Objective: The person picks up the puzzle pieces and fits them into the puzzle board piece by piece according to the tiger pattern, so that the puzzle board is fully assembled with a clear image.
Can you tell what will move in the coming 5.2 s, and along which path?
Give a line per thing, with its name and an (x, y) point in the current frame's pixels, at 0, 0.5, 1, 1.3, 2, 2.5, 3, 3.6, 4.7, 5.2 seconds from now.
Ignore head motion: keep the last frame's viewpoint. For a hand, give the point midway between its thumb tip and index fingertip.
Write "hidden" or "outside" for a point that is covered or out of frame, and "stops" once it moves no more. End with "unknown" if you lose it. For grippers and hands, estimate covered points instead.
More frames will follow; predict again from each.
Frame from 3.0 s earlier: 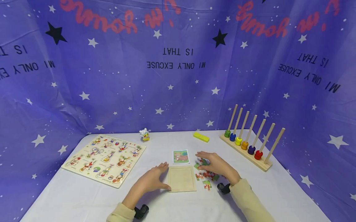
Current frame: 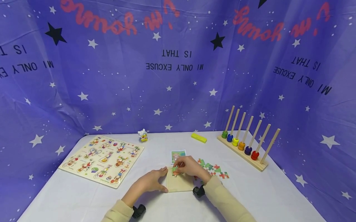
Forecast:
right hand: (173, 170) (170, 171) (171, 172) (171, 173) (173, 172) (189, 164) (199, 162) (200, 165) stops

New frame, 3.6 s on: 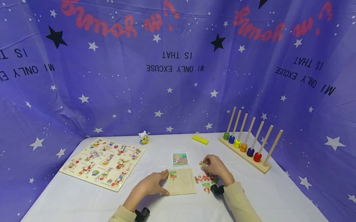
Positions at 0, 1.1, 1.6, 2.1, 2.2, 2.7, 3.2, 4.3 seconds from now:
green and orange edge puzzle piece: (203, 164) (201, 166) (199, 166) (197, 166) (196, 166) (186, 169) (180, 173) (179, 173)
right hand: (202, 167) (200, 166) (199, 167) (197, 164) (196, 164) (187, 167) (182, 172) (180, 172)

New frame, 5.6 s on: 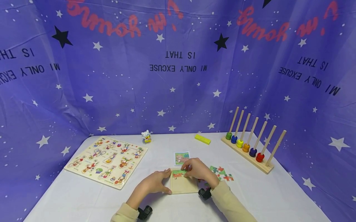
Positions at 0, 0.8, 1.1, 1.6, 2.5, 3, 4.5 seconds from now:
green and blue corner puzzle piece: hidden hidden hidden hidden (212, 168) (212, 169) (205, 161)
right hand: (182, 174) (182, 175) (182, 175) (185, 174) (205, 166) (211, 171) (203, 160)

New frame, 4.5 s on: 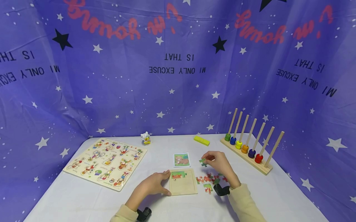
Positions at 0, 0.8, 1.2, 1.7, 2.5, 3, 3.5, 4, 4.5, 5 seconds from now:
green and blue corner puzzle piece: (204, 162) (190, 171) (188, 174) stops
right hand: (202, 161) (190, 170) (188, 173) stops

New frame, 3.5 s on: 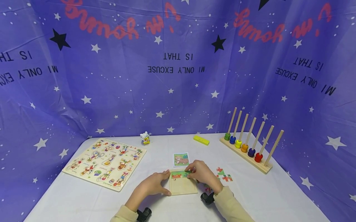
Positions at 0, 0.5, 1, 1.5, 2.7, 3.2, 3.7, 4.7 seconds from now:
tiger face puzzle piece: hidden hidden hidden hidden (200, 178) (199, 175) (190, 175) (177, 178)
right hand: (185, 175) (185, 175) (185, 176) (186, 174) (200, 180) (198, 175) (189, 173) (176, 177)

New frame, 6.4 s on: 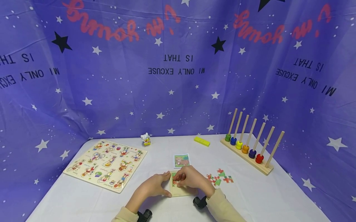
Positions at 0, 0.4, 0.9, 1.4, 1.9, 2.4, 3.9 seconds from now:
orange tiger body puzzle piece: (210, 178) (210, 178) (210, 178) (210, 178) (209, 178) (209, 177) (194, 176)
right hand: (174, 184) (175, 183) (186, 173) (200, 171) (208, 178) (207, 178) (193, 172)

